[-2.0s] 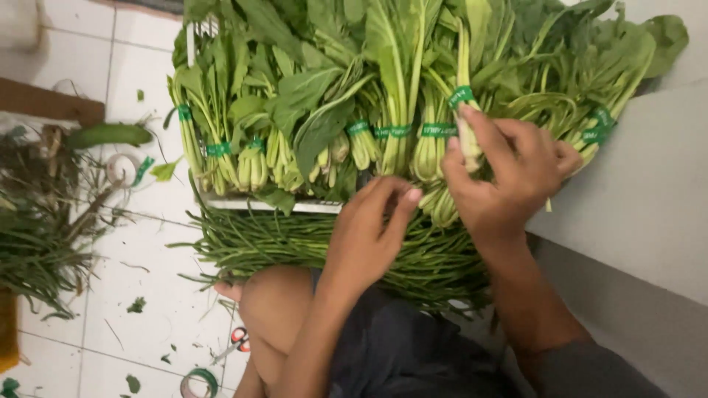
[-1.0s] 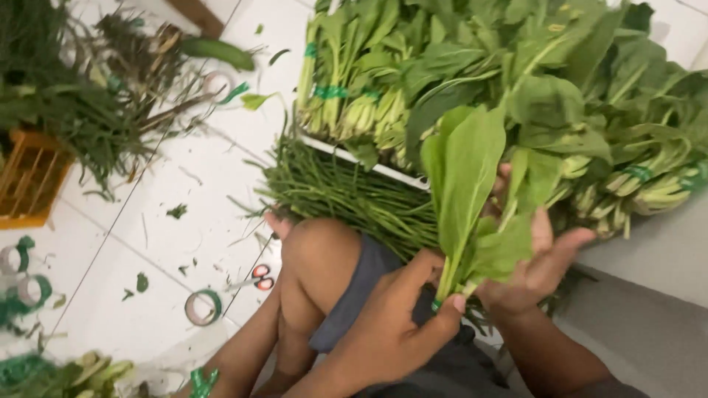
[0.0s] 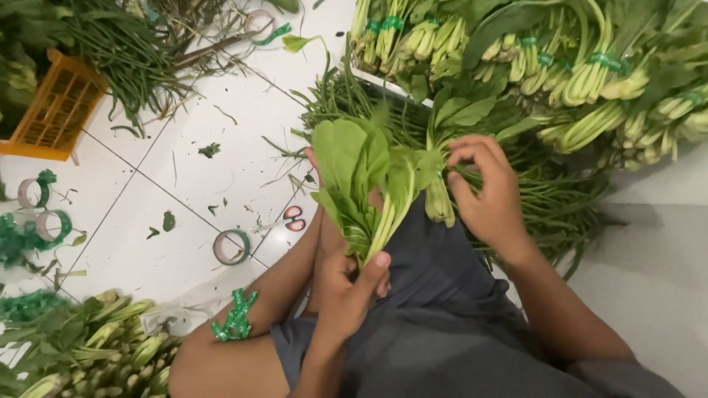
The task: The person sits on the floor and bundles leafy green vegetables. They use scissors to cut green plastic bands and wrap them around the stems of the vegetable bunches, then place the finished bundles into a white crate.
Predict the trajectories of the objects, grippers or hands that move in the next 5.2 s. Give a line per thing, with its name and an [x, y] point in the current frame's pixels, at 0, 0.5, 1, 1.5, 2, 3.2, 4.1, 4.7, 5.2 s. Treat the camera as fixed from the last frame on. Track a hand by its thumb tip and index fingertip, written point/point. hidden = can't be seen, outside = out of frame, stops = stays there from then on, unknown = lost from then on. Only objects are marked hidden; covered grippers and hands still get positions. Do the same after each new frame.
broad-leaved light green vegetable bunch: [365, 199] [285, 205] [306, 226] [215, 239] [227, 244] [245, 251] [224, 255] [218, 259] [232, 253]
darker green leafy vegetable bunch: [448, 149] [435, 159] [362, 184] [242, 254] [246, 252] [217, 277] stops
scissors with orange and black handles: [285, 221] [285, 221] [285, 221] [285, 221] [334, 263] [322, 201] [315, 299] [312, 300] [317, 256]
green printed tape band: [389, 292] [336, 302] [353, 271] [257, 263] hidden hidden [261, 273] [262, 274] [274, 273]
left hand: [382, 259]/[384, 253] [323, 290]/[333, 274] [340, 264]/[345, 230] [271, 241]/[252, 236] [277, 248]/[259, 251] [265, 257]/[268, 257] [228, 272]/[246, 245] [233, 270]/[247, 250] [244, 267]/[258, 250]
right hand: [452, 180]/[449, 165] [423, 198]/[439, 169] [391, 261]/[389, 207] [302, 249]/[281, 227] [345, 269]/[329, 251] [317, 216]/[317, 205] [315, 313]/[306, 307] [315, 314]/[304, 299] [311, 276]/[307, 260]

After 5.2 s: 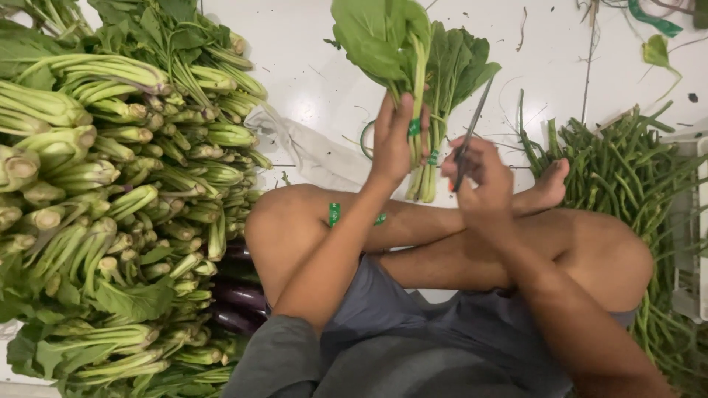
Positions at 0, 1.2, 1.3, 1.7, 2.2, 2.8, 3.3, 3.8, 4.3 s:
broad-leaved light green vegetable bunch: [398, 66] [372, 116] [370, 122] [376, 129] [358, 116] [357, 116] [368, 121] stops
scissors with orange and black handles: [465, 149] [444, 151] stops
green printed tape band: [415, 127] [434, 123] [433, 120] [439, 126] [408, 111] [413, 132] [420, 138] [432, 132] [441, 125]
left hand: [400, 94]/[420, 87] [426, 134]/[416, 120] [427, 134]/[414, 122] [433, 139]/[420, 130] [387, 112]/[366, 100] [390, 129]/[391, 128] [411, 143]/[410, 141] [414, 141]/[412, 136] [429, 134]/[420, 133]
right hand: [443, 163]/[452, 144] [432, 133]/[445, 128] [431, 132]/[443, 125] [439, 134]/[441, 133] [417, 149]/[428, 150] [444, 150]/[425, 119] [425, 152]/[427, 127] [438, 139]/[445, 119] [444, 125]/[452, 114]

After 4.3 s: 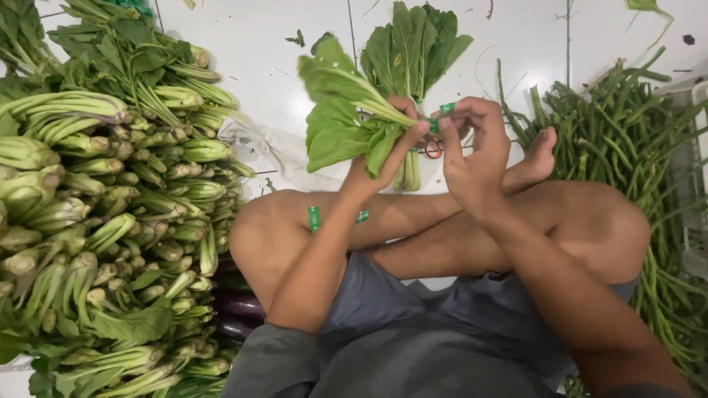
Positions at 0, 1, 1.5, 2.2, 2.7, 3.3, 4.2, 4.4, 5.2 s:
broad-leaved light green vegetable bunch: [360, 108] [334, 109] [348, 117] [347, 132] [370, 90] [289, 24] [389, 19] [358, 69] [228, 109]
green printed tape band: [440, 116] [457, 106] [436, 121] [410, 139] [404, 148] [397, 157] hidden hidden hidden
left hand: [427, 127]/[416, 124] [399, 128]/[389, 116] [406, 174]/[401, 150] [388, 195]/[394, 177] [418, 117]/[420, 99] [341, 21]/[340, 11] [438, 66]/[437, 64] [418, 141]/[417, 112] [326, 222]/[320, 240]
right hand: [443, 116]/[453, 105] [446, 120]/[483, 99] [416, 144]/[413, 166] [410, 167]/[398, 166] [445, 118]/[420, 127] [406, 160]/[405, 141] [466, 115]/[453, 102] [439, 187]/[424, 120] [343, 184]/[331, 141]

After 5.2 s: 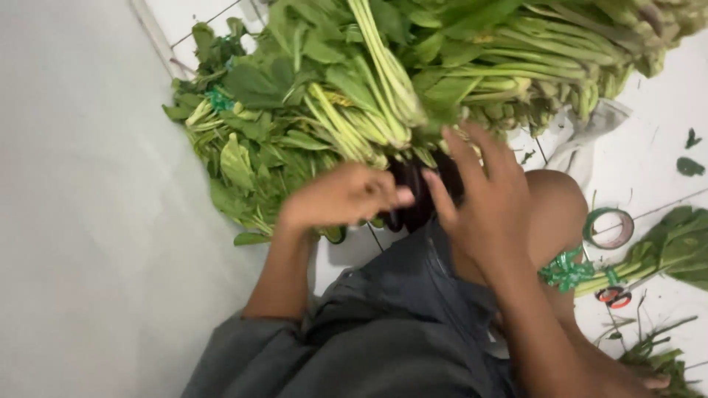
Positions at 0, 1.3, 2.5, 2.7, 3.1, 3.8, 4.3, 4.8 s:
darker green leafy vegetable bunch: [653, 256] [605, 107] [628, 80] [631, 83] [644, 92] [646, 105] [617, 104] [608, 121]
scissors with orange and black handles: [622, 292] [595, 159] [580, 210] [582, 209] [581, 206] [588, 203] [628, 196] [642, 200]
left hand: [406, 197]/[382, 212] [548, 171]/[531, 153] [550, 103]/[580, 92] [547, 102]/[582, 88] [559, 112]/[587, 104] [567, 123]/[582, 121] [560, 137]/[570, 115] [538, 144]/[561, 122]
right hand: [436, 172]/[454, 129] [568, 173]/[577, 165] [518, 232]/[532, 211] [519, 232]/[527, 211] [514, 224]/[525, 204] [511, 213]/[524, 197] [570, 210]/[579, 220] [579, 183]/[577, 180]

